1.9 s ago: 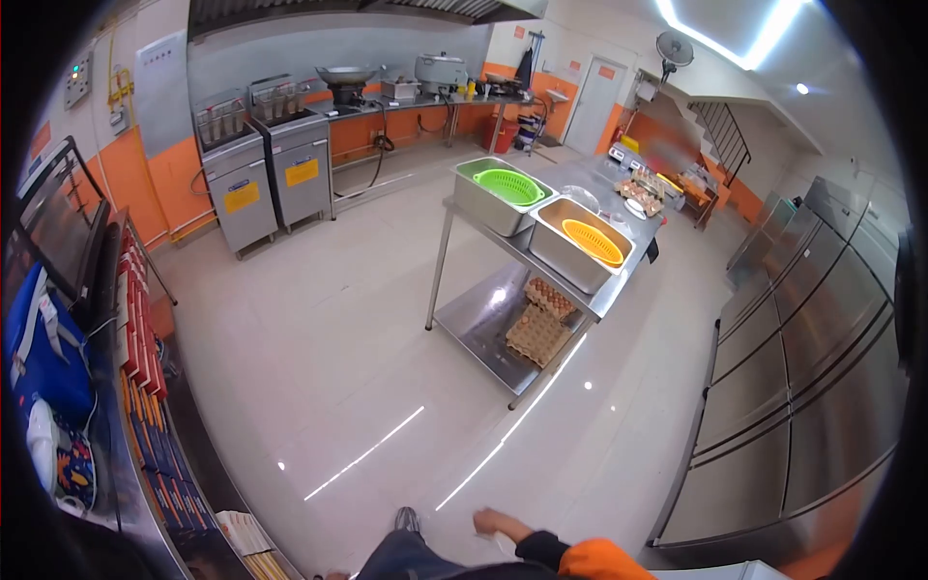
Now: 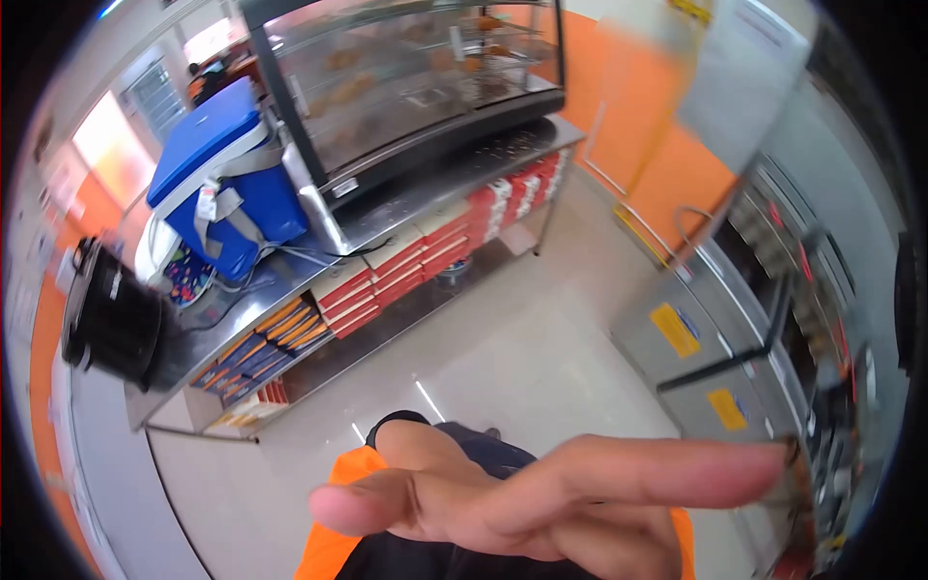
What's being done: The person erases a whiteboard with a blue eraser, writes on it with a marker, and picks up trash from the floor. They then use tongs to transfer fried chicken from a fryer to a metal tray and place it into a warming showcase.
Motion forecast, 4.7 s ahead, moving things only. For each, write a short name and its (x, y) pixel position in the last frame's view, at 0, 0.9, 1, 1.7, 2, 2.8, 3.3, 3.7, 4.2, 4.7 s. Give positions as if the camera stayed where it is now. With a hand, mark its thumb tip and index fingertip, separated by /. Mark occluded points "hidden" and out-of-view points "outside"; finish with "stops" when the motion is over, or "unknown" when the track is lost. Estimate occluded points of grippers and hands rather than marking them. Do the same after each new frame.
metal tongs: hidden hidden hidden (839, 337) (840, 333) (788, 82) outside outside (612, 18) (703, 123)
rectangular steel tray: hidden hidden hidden hidden hidden outside outside outside outside (634, 74)
fried chicken fillet: hidden hidden hidden hidden hidden hidden hidden hidden outside (608, 65)
fried chicken fillet: hidden hidden hidden hidden hidden hidden outside outside outside (627, 69)
fried chicken fillet: hidden hidden hidden hidden hidden hidden outside outside (557, 5) (633, 96)
left hand: outside/(720, 511) (632, 183)/(629, 185) (666, 195)/(666, 197) (775, 326)/(771, 328) (749, 317)/(744, 318) (613, 171)/(605, 169) (551, 79)/(548, 79) (532, 69)/(531, 69) (535, 3)/(538, 4) (616, 106)/(608, 95)
right hand: (646, 442)/(647, 441) (826, 364)/(831, 367) (845, 367)/(851, 369) (851, 353)/(851, 358) (843, 348)/(846, 351) (788, 61)/(785, 64) outside outside (582, 8)/(592, 11) (663, 112)/(681, 119)

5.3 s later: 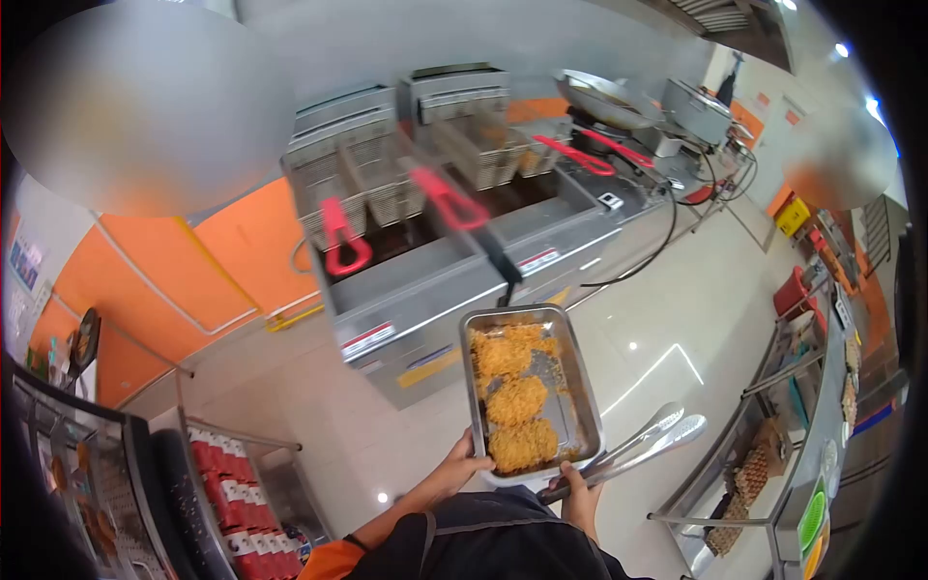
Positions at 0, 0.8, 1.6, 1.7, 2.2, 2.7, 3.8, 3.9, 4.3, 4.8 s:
metal tongs: (626, 457) (725, 260) (673, 199) (673, 199) (666, 196) (659, 177) (641, 156) (644, 152) (662, 185) (651, 177)
rectangular steel tray: (531, 391) (662, 243) (629, 200) stops
fried chicken fillet: (503, 352) (680, 167) (661, 127) stops
fried chicken fillet: (515, 399) (661, 230) (628, 191) (628, 189) (626, 191) (634, 174) (654, 129) stops
fried chicken fillet: (522, 444) (663, 254) (638, 208) (636, 206) (637, 209) (637, 209) (637, 209) (637, 209) (639, 209) (623, 186)
left hand: (491, 462)/(487, 421) (656, 277)/(647, 271) (648, 227)/(632, 229) (645, 226)/(631, 230) (634, 224)/(637, 233) (643, 224)/(638, 230) stops
right hand: (563, 463)/(587, 452) (696, 270)/(702, 271) (676, 213)/(675, 213) (678, 213)/(677, 213) (684, 210)/(679, 202) (672, 178)/(661, 173) (651, 156)/(648, 163) (661, 155)/(653, 155) (675, 181)/(663, 176) (666, 179)/(655, 171)

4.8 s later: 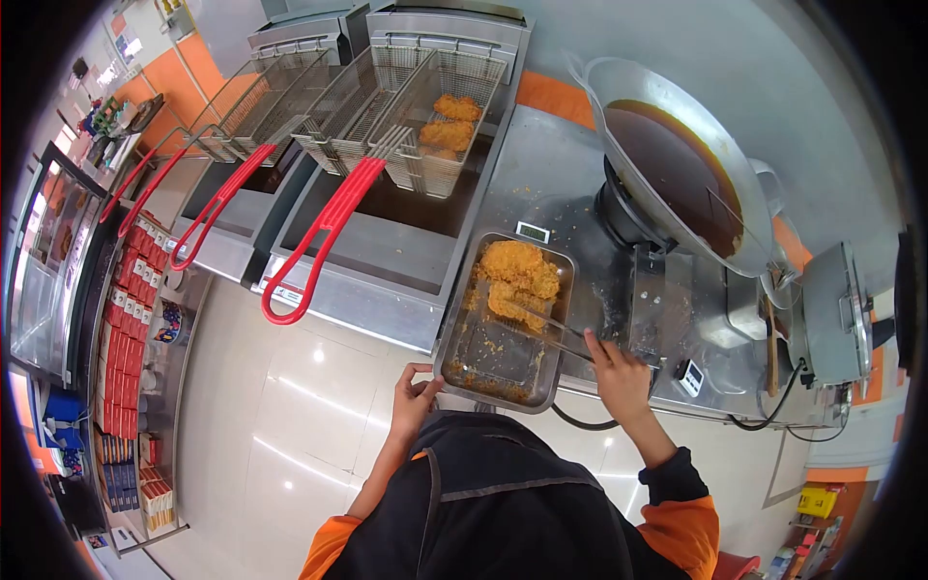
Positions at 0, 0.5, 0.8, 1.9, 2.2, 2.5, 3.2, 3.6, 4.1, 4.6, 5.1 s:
metal tongs: (566, 338) (568, 338) (585, 332) (605, 271) (615, 264) (598, 288) (587, 323) (558, 317) (563, 311) (593, 278) (588, 306)
fried chicken fillet: (539, 277) (539, 277) (539, 277) (539, 277) (539, 277) (539, 277) (539, 277) (539, 277) (539, 277) (541, 257) (536, 271)
fried chicken fillet: (516, 302) (519, 292) (540, 281) (542, 267) (545, 263) (548, 263) (539, 288) stops
right hand: (602, 367)/(590, 336) (599, 373)/(598, 351) (615, 371)/(611, 354) (646, 285)/(635, 267) (650, 296)/(649, 267) (630, 323)/(631, 291) (624, 358)/(624, 321) (594, 345)/(582, 318) (602, 353)/(605, 318) (633, 304)/(627, 283) (628, 337)/(625, 308)

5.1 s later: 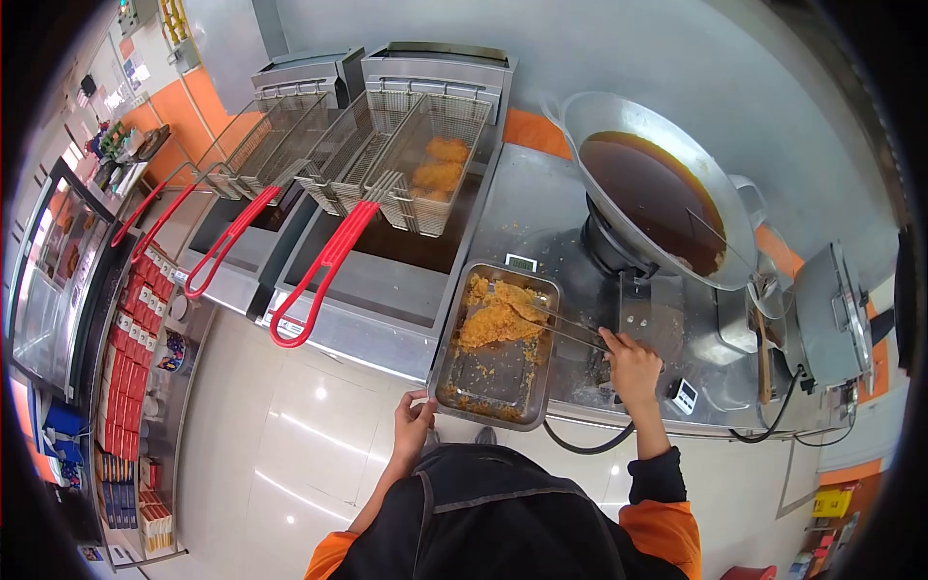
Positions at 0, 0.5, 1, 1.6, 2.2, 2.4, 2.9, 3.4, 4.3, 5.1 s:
metal tongs: (571, 331) (550, 349) (548, 330) (533, 284) (567, 344) (576, 332) (581, 293) (574, 337) (566, 351) (568, 353)
fried chicken fillet: (519, 300) (518, 330) (518, 330) (518, 330) (518, 330) (518, 330) (518, 330) (518, 330) (520, 318) (517, 315)
fried chicken fillet: (487, 325) (487, 325) (489, 303) stops
fried chicken fillet: (523, 325) hidden hidden (515, 291) (535, 283) (535, 283) (533, 284) (528, 308) (526, 299) (526, 299)
right hand: (611, 357)/(607, 330) (592, 363)/(577, 337) (578, 349)/(570, 328) (584, 283)/(562, 267) (602, 374)/(602, 338) (604, 370)/(614, 336) (607, 327)/(610, 303) (614, 362)/(610, 340) (600, 380)/(596, 358) (599, 383)/(595, 361)

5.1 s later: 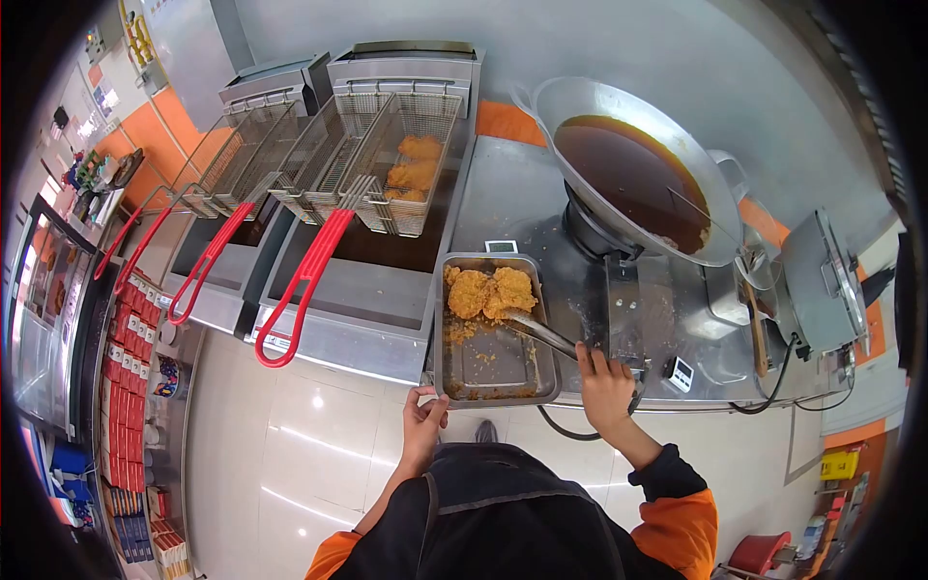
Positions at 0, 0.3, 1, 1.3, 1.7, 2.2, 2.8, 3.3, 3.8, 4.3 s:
metal tongs: (558, 342) (565, 350) (553, 339) (550, 335) (544, 290) (548, 281) (422, 141) (416, 141) (409, 120) (424, 140)
rectangular steel tray: (496, 331) (490, 330) (489, 332) (487, 333) (485, 333) (484, 325) (481, 317) stops
fried chicken fillet: (503, 309) (505, 334) (504, 338) (493, 339) (495, 268) (508, 271) hidden hidden hidden hidden
golden fried chicken piece: (420, 148) (420, 148) (420, 148) (420, 148) (420, 148) (420, 148) (420, 148) (408, 144) (398, 138) (385, 147)
left hand: (446, 397)/(437, 391) (441, 398)/(432, 393) (440, 400)/(432, 395) (439, 399)/(430, 394) (438, 398)/(430, 393) (435, 388)/(429, 384) (334, 373)/(343, 369) (305, 358)/(312, 356) stops
right hand: (592, 370)/(586, 348) (607, 378)/(603, 355) (594, 363)/(592, 338) (596, 352)/(591, 333) (586, 326)/(580, 305) (576, 318)/(575, 279) (417, 140)/(420, 141) (417, 138)/(421, 139) (426, 113)/(430, 111) (427, 133)/(431, 127)

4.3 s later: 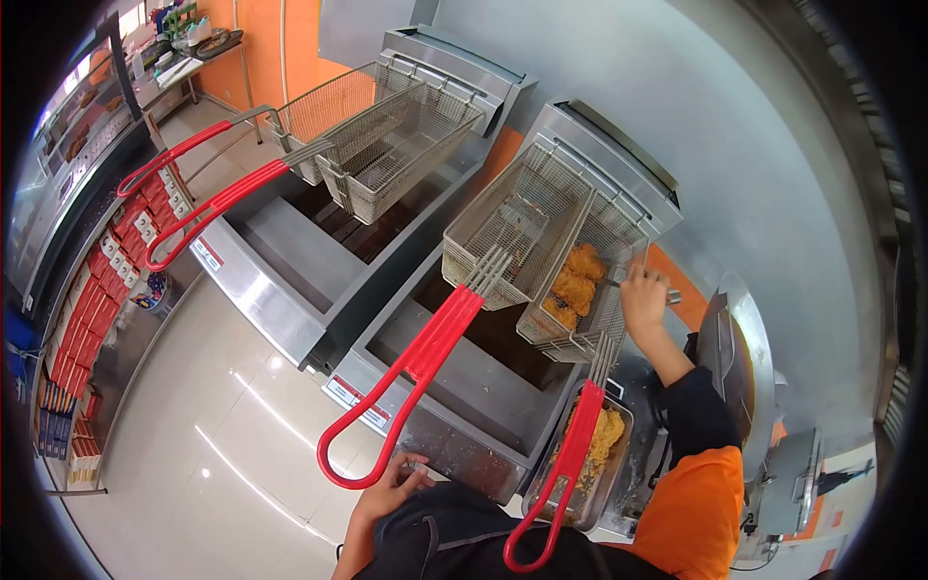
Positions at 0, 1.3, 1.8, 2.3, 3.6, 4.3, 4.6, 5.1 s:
metal tongs: (631, 289) (636, 270) (645, 505) (607, 543) (635, 328) (623, 284) (623, 273) (666, 309)
golden fried chicken piece: (586, 262) (596, 244) (607, 459) (559, 497) stops
golden fried chicken piece: (574, 291) (574, 291) (574, 291) (574, 291) (574, 291) (590, 259) (593, 252) (609, 261)
left hand: (422, 470)/(424, 461) (424, 476)/(425, 466) (507, 516)/(499, 512) (527, 525)/(521, 511) (354, 503)/(359, 509) (362, 481)/(361, 484) (363, 492)/(359, 496) (372, 488)/(363, 486)
right hand: (638, 286)/(642, 280) (654, 293)/(657, 286) (667, 535)/(673, 516) (618, 568)/(633, 546) (645, 328)/(647, 317) (626, 288)/(629, 286) (621, 277)/(624, 278) (689, 354)/(694, 336)

